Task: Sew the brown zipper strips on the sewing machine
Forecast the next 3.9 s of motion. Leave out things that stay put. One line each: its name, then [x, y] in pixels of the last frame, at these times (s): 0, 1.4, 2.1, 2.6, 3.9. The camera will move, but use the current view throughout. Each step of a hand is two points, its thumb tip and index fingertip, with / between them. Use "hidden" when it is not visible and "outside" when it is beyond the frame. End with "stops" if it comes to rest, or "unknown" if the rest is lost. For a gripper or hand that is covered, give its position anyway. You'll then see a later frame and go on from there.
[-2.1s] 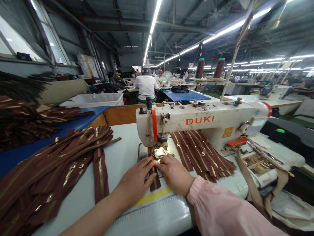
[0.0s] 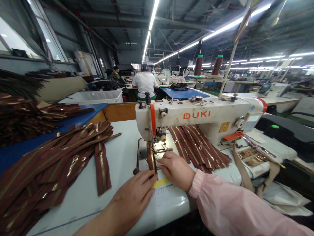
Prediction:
brown zipper strip with gold teeth: [152, 159] [151, 151] [150, 148] [151, 148] [152, 172]
left hand: [151, 188]/[161, 178] [153, 173]/[157, 164] [151, 163]/[153, 156] [151, 159]/[152, 155] [148, 173]/[149, 176]
right hand: [161, 167]/[158, 167] [156, 161]/[157, 162] [156, 158]/[156, 159] [157, 157]/[158, 161] [156, 177]/[153, 170]

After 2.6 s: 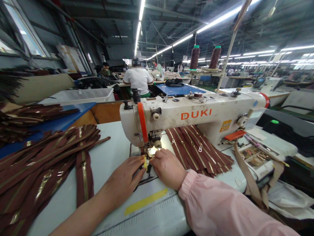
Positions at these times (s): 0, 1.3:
brown zipper strip with gold teeth: [144, 153] [146, 186]
left hand: [145, 168]/[147, 161] [140, 187]/[142, 191]
right hand: [152, 164]/[153, 168] [151, 192]/[147, 183]

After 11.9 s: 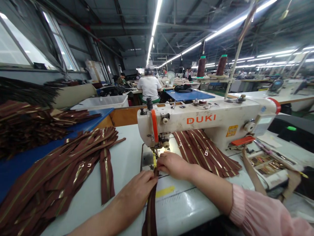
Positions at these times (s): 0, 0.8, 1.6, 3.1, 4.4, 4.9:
brown zipper strip with gold teeth: [151, 213] [152, 203] [157, 201] [159, 197] [164, 203] [163, 197]
left hand: [149, 186]/[160, 184] [145, 189]/[161, 182] [152, 171]/[160, 165] [153, 167]/[160, 163] [165, 209]/[175, 198] unknown
right hand: [158, 169]/[158, 169] [158, 165]/[158, 168] [160, 172]/[161, 174] [161, 168]/[161, 169] [169, 188]/[165, 194] [168, 188]/[165, 195]

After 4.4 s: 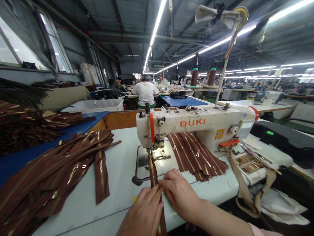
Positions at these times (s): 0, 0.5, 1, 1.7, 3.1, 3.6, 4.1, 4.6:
brown zipper strip with gold teeth: [158, 200] [158, 195] [157, 198] [157, 202] [158, 203] [157, 200] [154, 192] [150, 185]
right hand: [163, 187]/[159, 192] [162, 187]/[159, 193] [161, 191]/[158, 191] [167, 188]/[162, 187] [162, 193]/[161, 191] [161, 192]/[161, 192] [158, 176]/[158, 176] [157, 167]/[156, 167]

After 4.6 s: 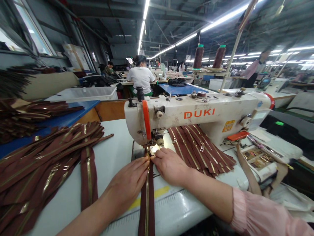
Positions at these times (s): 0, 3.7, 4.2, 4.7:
brown zipper strip with gold teeth: [148, 187] [183, 220] [198, 222] [135, 223]
right hand: [155, 165]/[154, 165] [180, 220]/[179, 226] [186, 177]/[182, 188] [145, 233]/outside

